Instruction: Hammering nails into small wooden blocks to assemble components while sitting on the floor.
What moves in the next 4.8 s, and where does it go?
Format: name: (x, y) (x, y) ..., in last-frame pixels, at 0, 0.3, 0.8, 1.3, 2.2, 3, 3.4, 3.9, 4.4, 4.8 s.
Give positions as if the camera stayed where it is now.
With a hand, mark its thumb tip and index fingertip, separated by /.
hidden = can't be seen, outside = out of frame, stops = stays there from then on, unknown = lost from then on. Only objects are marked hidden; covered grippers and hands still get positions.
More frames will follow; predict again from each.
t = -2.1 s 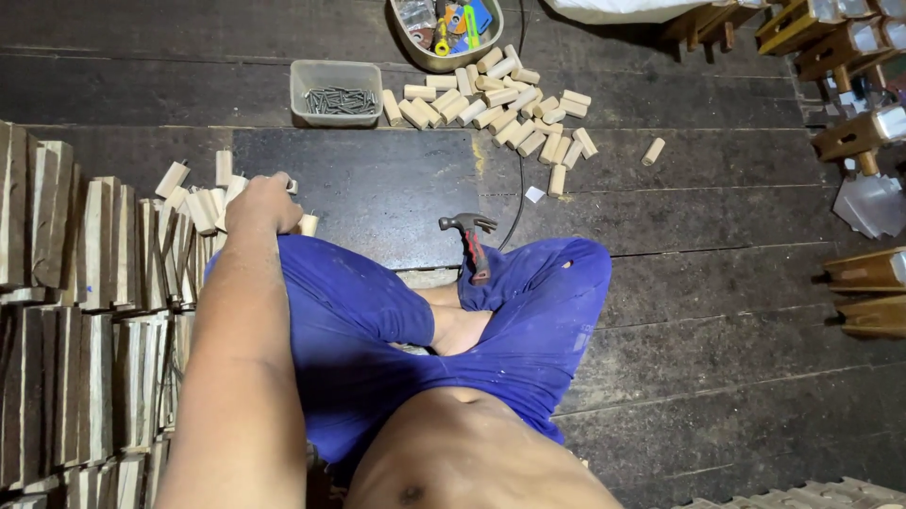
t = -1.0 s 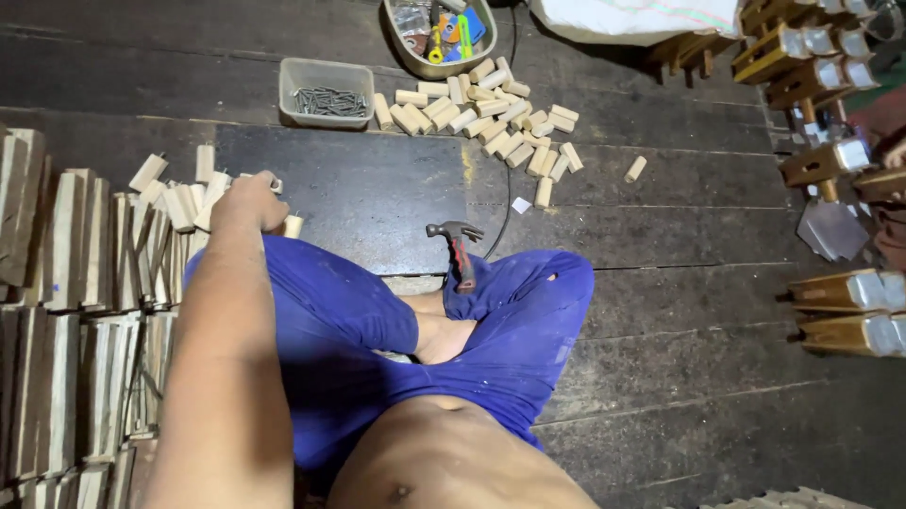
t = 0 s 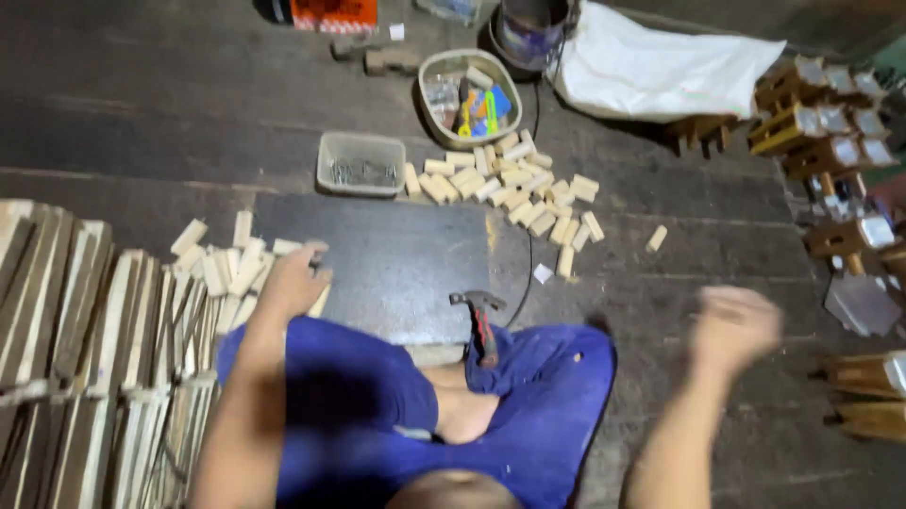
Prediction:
claw hammer with red and black handle: (480, 320) (480, 320) (480, 320) (480, 320) (480, 320) (453, 301) (453, 301) (455, 303) (463, 293) (426, 262)
small wooden block: hidden hidden (515, 218) (410, 261) (377, 260) (389, 254) (393, 253) (394, 255) (390, 253) (386, 262)
steel nail: hidden hidden hidden hidden (361, 223) (379, 249) (386, 247) (389, 250) (392, 252) (387, 259)
left hand: (324, 277)/(319, 254) (325, 289)/(330, 263) (299, 250)/(298, 258) (335, 196)/(340, 185) (364, 217)/(367, 212) (387, 250)/(387, 247) (390, 251)/(388, 250) (389, 255)/(388, 255) (394, 256)/(392, 256) (393, 263)/(390, 258)
right hand: (677, 285)/(668, 284) (529, 229)/(536, 206) (513, 230)/(518, 220) (417, 275)/(414, 251) (458, 293)/(470, 279) (448, 316)/(466, 307) (449, 318)/(466, 308) (450, 321)/(464, 306) (459, 315)/(463, 301) (423, 292)/(437, 254)

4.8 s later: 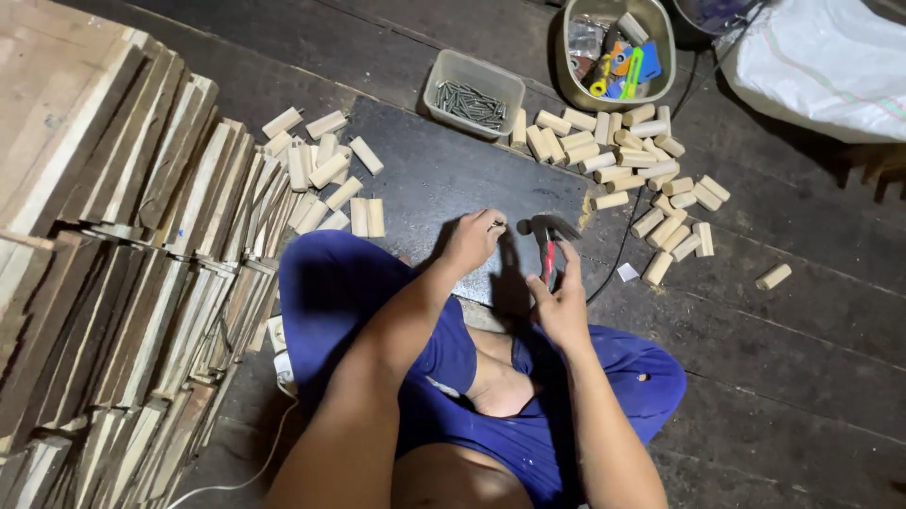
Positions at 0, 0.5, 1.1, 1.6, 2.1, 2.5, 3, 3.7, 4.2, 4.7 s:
claw hammer with red and black handle: (548, 247) (516, 239) (512, 235) (496, 265) (521, 277) (537, 268) (574, 231) (534, 194) (537, 182) (580, 191)
small wooden block: (497, 228) (497, 232) (489, 230) (488, 239) (504, 241) (512, 247) (514, 250) (509, 257) (506, 254) (509, 249)
steel nail: (498, 223) (500, 227) (493, 224) (493, 234) (507, 235) (510, 241) (516, 243) hidden hidden hidden
left hand: (503, 230)/(502, 224) (496, 235)/(500, 227) (491, 233)/(494, 225) (493, 244)/(499, 229) (509, 240)/(514, 231) (523, 257)/(516, 238) (521, 260)/(524, 238) (516, 260)/(507, 249) (513, 263)/(509, 253) (505, 260)/(517, 231)
right hand: (532, 277)/(559, 241) (519, 274)/(535, 230) (518, 272)/(533, 241) (520, 288)/(543, 252) (529, 306)/(556, 280) (541, 307)/(566, 279) (545, 300)/(570, 267) (532, 296)/(542, 258) (535, 303)/(542, 266) (556, 302)/(574, 275)

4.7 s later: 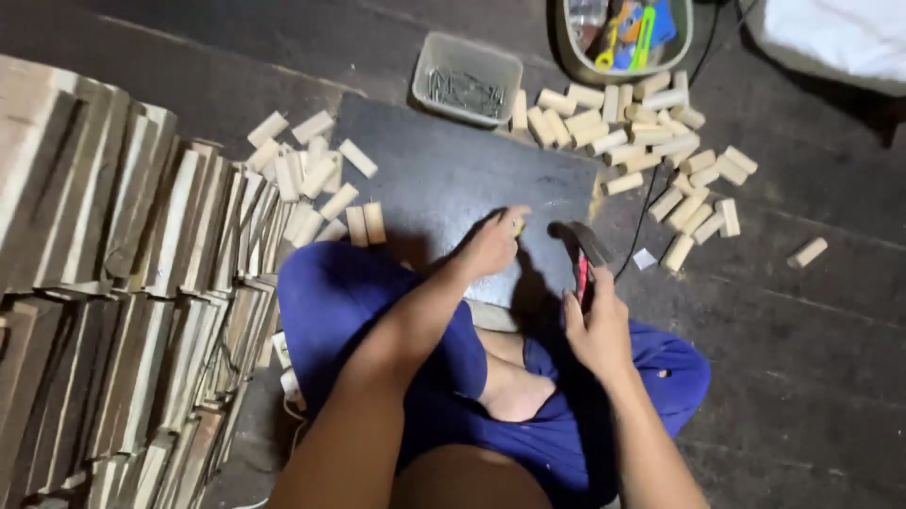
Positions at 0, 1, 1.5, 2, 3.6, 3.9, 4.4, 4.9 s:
claw hammer with red and black handle: (582, 262) (543, 239) (543, 239) (549, 231) (603, 209) (622, 226) (560, 229) (553, 253)
left hand: (513, 237)/(525, 205) (510, 234)/(519, 228) (518, 233)/(517, 228) (521, 232)/(516, 230) (511, 234)/(514, 227) (513, 242)/(508, 234) (515, 241)/(509, 234) (503, 220)/(495, 222)
right hand: (566, 293)/(586, 263) (544, 279)/(553, 236) (542, 281)/(547, 248) (548, 274)/(553, 246) (569, 254)/(589, 224) (578, 254)/(594, 229) (565, 265)/(574, 256) (571, 261)/(572, 264)

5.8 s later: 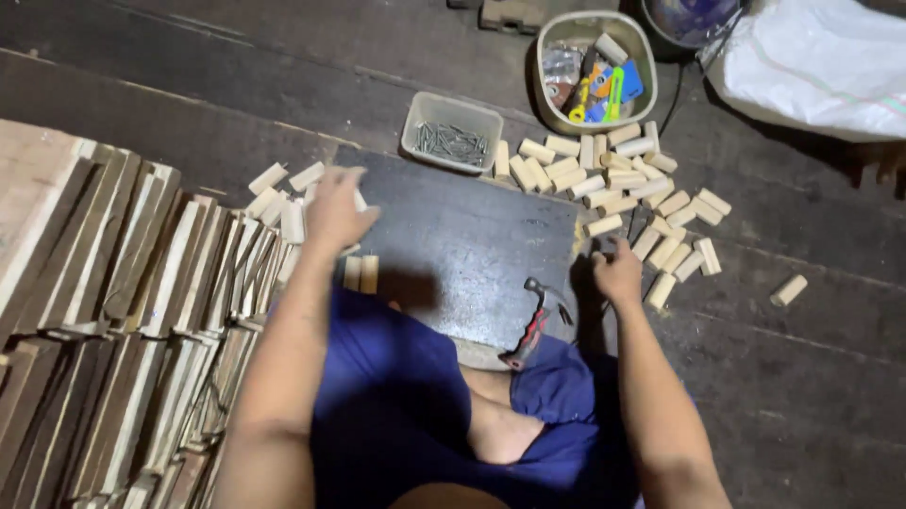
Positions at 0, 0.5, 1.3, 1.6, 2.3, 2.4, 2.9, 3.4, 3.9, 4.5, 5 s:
claw hammer with red and black handle: (537, 320) (537, 320) (537, 320) (543, 294) (553, 305) (553, 306) (554, 303) (564, 271) (564, 272) (579, 269) (558, 267)
small wooden block: (402, 233) (333, 212) stops
small wooden block: (604, 225) (584, 215) (513, 254) stops
steel nail: hidden hidden (497, 215) (505, 242) hidden hidden hidden (513, 247) stops
left hand: (371, 210)/(361, 173) (460, 151)/(459, 145) (506, 216)/(512, 207) (513, 245)/(521, 235) (519, 250)/(522, 244) (519, 251)/(523, 244) (518, 256)/(528, 249) (518, 253)/(510, 244) (518, 255)/(511, 245) (526, 264)/(529, 250) (526, 258)/(525, 247)
right hand: (596, 253)/(610, 242) (569, 240)/(597, 219) (492, 260)/(518, 255) (513, 294)/(548, 276) (527, 320)/(555, 306) (527, 321)/(555, 306) (536, 320)/(559, 299) (542, 292)/(568, 258) (543, 300)/(564, 262) (558, 297)/(586, 262) (539, 293)/(566, 259)

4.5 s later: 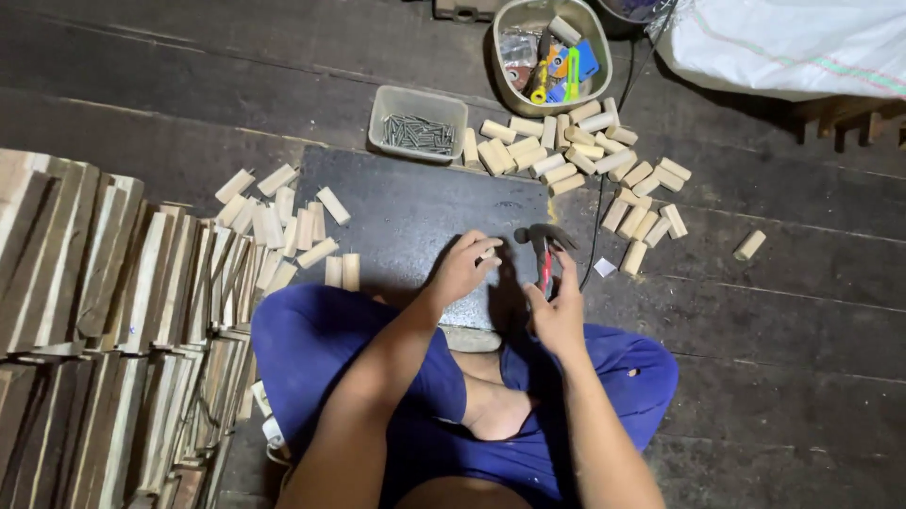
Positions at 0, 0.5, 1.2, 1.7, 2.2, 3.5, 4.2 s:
claw hammer with red and black handle: (545, 256) (525, 257) (530, 270) (532, 285) (535, 288) (535, 288) (523, 275)
left hand: (499, 260)/(500, 246) (499, 254)/(496, 244) (493, 250)/(497, 235) (474, 258)/(472, 229) (458, 270)/(463, 261) (483, 253)/(484, 241) (485, 250)/(483, 249)
right hand: (530, 287)/(553, 250) (512, 285)/(535, 250) (509, 291)/(537, 260) (513, 299)/(544, 277) (474, 260)/(485, 241) (479, 252)/(487, 258) (501, 286)/(526, 279)

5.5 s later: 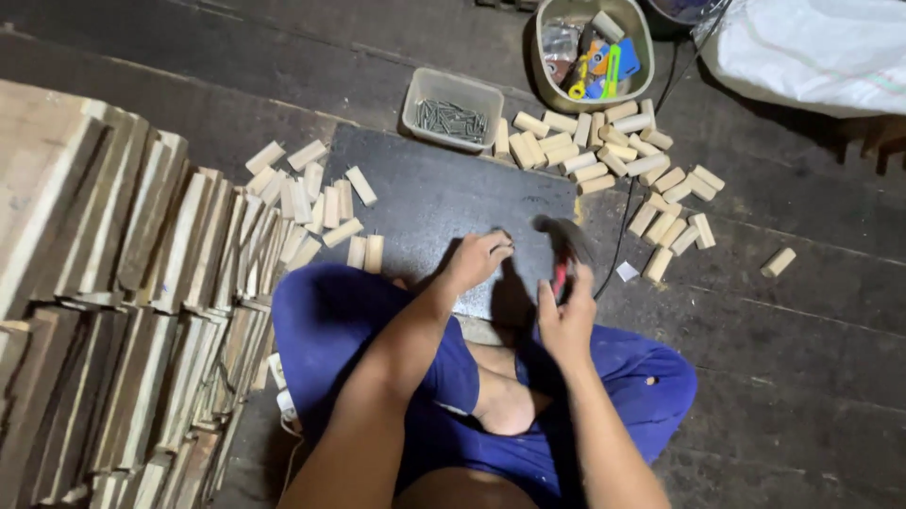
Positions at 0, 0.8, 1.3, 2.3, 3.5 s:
claw hammer with red and black handle: (563, 256) (581, 276) (565, 287) (546, 265) (547, 271)
small wooden block: (504, 247) (507, 252) (511, 253) (515, 258) (519, 264)
right hand: (541, 290)/(565, 258) (559, 307)/(589, 272) (547, 312)/(572, 282) (539, 305)/(550, 258) (547, 303)/(552, 263)

